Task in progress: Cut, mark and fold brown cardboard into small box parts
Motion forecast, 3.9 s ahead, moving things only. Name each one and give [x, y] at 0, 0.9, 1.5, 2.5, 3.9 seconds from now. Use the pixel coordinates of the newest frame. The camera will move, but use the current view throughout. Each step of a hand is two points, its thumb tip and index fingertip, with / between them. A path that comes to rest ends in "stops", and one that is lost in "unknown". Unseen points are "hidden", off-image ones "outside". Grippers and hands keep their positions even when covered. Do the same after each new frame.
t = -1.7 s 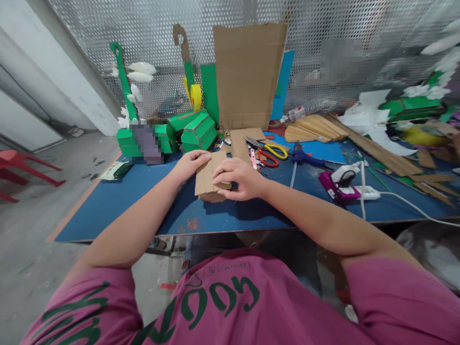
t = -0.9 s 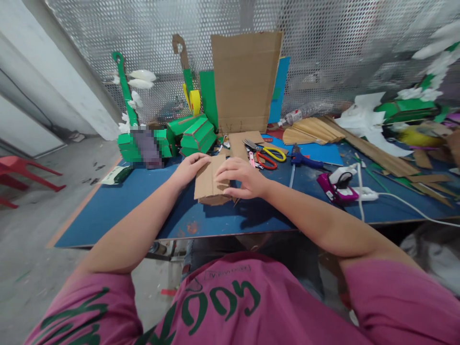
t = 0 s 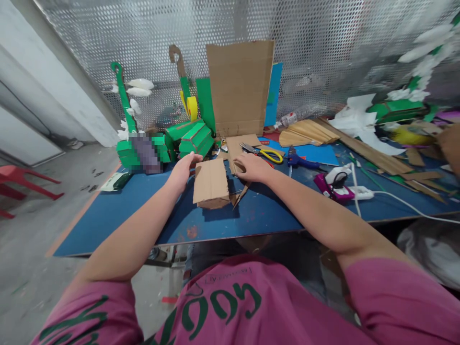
red and yellow scissors: [264, 153] [256, 151] [250, 151] [237, 157] [245, 147]
wide flat brown cardboard piece: [238, 147] [238, 147] [238, 147] [238, 147] [191, 130]
left hand: [194, 152]/[201, 159] [194, 153]/[200, 158] [194, 153]/[200, 158] [203, 156]/[206, 161] [181, 144]/[174, 136]
right hand: [236, 174]/[234, 164] [257, 159]/[258, 150] [249, 159]/[253, 145] [232, 167]/[243, 157] [238, 157]/[239, 135]

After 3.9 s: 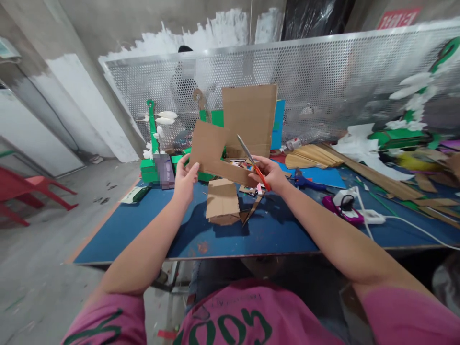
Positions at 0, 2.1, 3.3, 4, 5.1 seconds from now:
red and yellow scissors: [257, 170] [249, 178] stops
left hand: [199, 164]/[193, 157] [217, 179]/[210, 179] [217, 180]/[212, 173] stops
right hand: [248, 177]/[249, 158] [243, 188]/[249, 186] [244, 188]/[249, 187] [243, 188]/[251, 188] [243, 190]/[258, 188]

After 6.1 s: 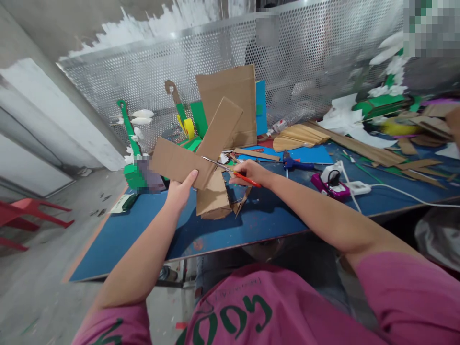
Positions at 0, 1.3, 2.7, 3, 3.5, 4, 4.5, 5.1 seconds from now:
wide flat brown cardboard piece: [184, 163] [179, 164] [174, 162] [178, 163] [187, 165] stops
left hand: [196, 171]/[188, 165] [192, 170]/[180, 163] [188, 168]/[177, 162] [191, 169]/[181, 163] [199, 172]/[193, 168] stops
right hand: [230, 184]/[245, 179] [227, 182]/[240, 179] [230, 182]/[243, 180] [228, 182]/[241, 180] [228, 182]/[242, 180] [226, 180]/[241, 181] [224, 184]/[239, 184] [225, 185]/[238, 185]

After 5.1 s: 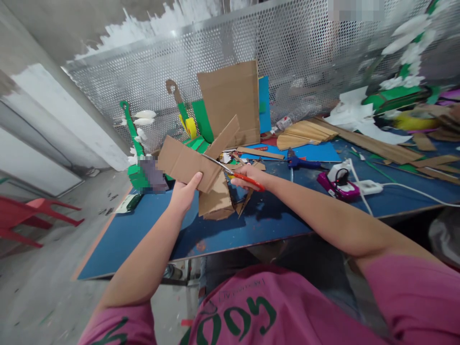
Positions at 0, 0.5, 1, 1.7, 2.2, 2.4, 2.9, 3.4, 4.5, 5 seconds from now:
red and yellow scissors: hidden hidden hidden [250, 158] [256, 159] [262, 161] [273, 164] stops
wide flat brown cardboard piece: [187, 164] [187, 163] [186, 164] [167, 156] [181, 175] [179, 176] [182, 167] [185, 168] [177, 175] [181, 174]
narrow brown cardboard rectangle: hidden hidden hidden [227, 163] [227, 163] [227, 163] [227, 163] [226, 163] [228, 145] [239, 156]
left hand: [199, 174]/[194, 167] [199, 173]/[194, 167] [197, 173]/[192, 166] [180, 165]/[174, 159] [180, 170]/[169, 152] [175, 170]/[158, 153] [187, 176]/[172, 157] [189, 176]/[179, 159] [177, 172]/[173, 156] [180, 175]/[176, 164]
right hand: [228, 185]/[241, 185] [224, 186]/[240, 186] [226, 183]/[241, 183] [248, 164]/[254, 163] [251, 166]/[256, 165] [256, 168]/[261, 165] [234, 178]/[229, 176] [231, 179]/[222, 173] [240, 153]/[235, 140] [245, 156]/[241, 148]

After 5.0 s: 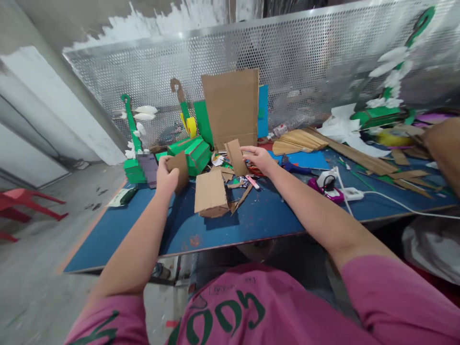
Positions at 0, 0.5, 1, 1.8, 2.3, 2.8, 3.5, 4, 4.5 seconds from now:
wide flat brown cardboard piece: [179, 171] [181, 165] [206, 157] [230, 175] stops
narrow brown cardboard rectangle: [236, 157] [231, 159] [232, 159] [237, 147] [217, 156] [211, 158] [204, 155] [199, 154] [196, 152]
left hand: [178, 172]/[174, 160] [181, 165]/[178, 162] [194, 166]/[192, 157] [213, 186]/[215, 171] [209, 178]/[210, 173] [211, 180]/[213, 177] [207, 173]/[204, 177] [204, 171]/[202, 174] [203, 171]/[201, 171]
right hand: [243, 157]/[239, 150] [242, 167]/[242, 166] [243, 167]/[242, 166] [244, 158]/[249, 153] [223, 173]/[225, 168] [222, 174]/[224, 170] [250, 161]/[252, 161] [252, 171]/[252, 167] [252, 171]/[254, 164]

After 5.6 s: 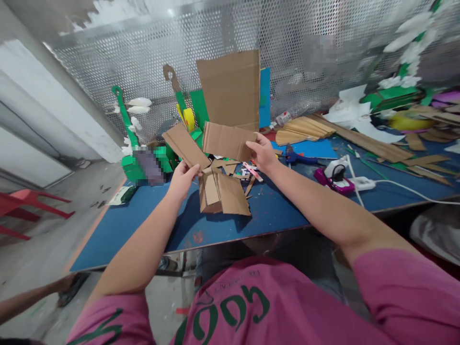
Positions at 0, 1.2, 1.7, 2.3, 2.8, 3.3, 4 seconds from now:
red and yellow scissors: [257, 158] [257, 158] [257, 158] [259, 158] [257, 155] [236, 154] [240, 158]
wide flat brown cardboard piece: [229, 142] [206, 148] [191, 147] [190, 147] [192, 148] [190, 149] [195, 150]
narrow brown cardboard rectangle: [186, 148] [189, 150] [177, 155] [177, 155] [179, 155] [177, 156] [181, 156]
left hand: [201, 165]/[198, 163] [215, 174]/[212, 171] [201, 163]/[200, 169] [200, 163]/[198, 167] [201, 164]/[198, 167] [199, 163]/[197, 167] [204, 166]/[203, 169]
right hand: [246, 143]/[247, 138] [220, 165]/[226, 165] unknown

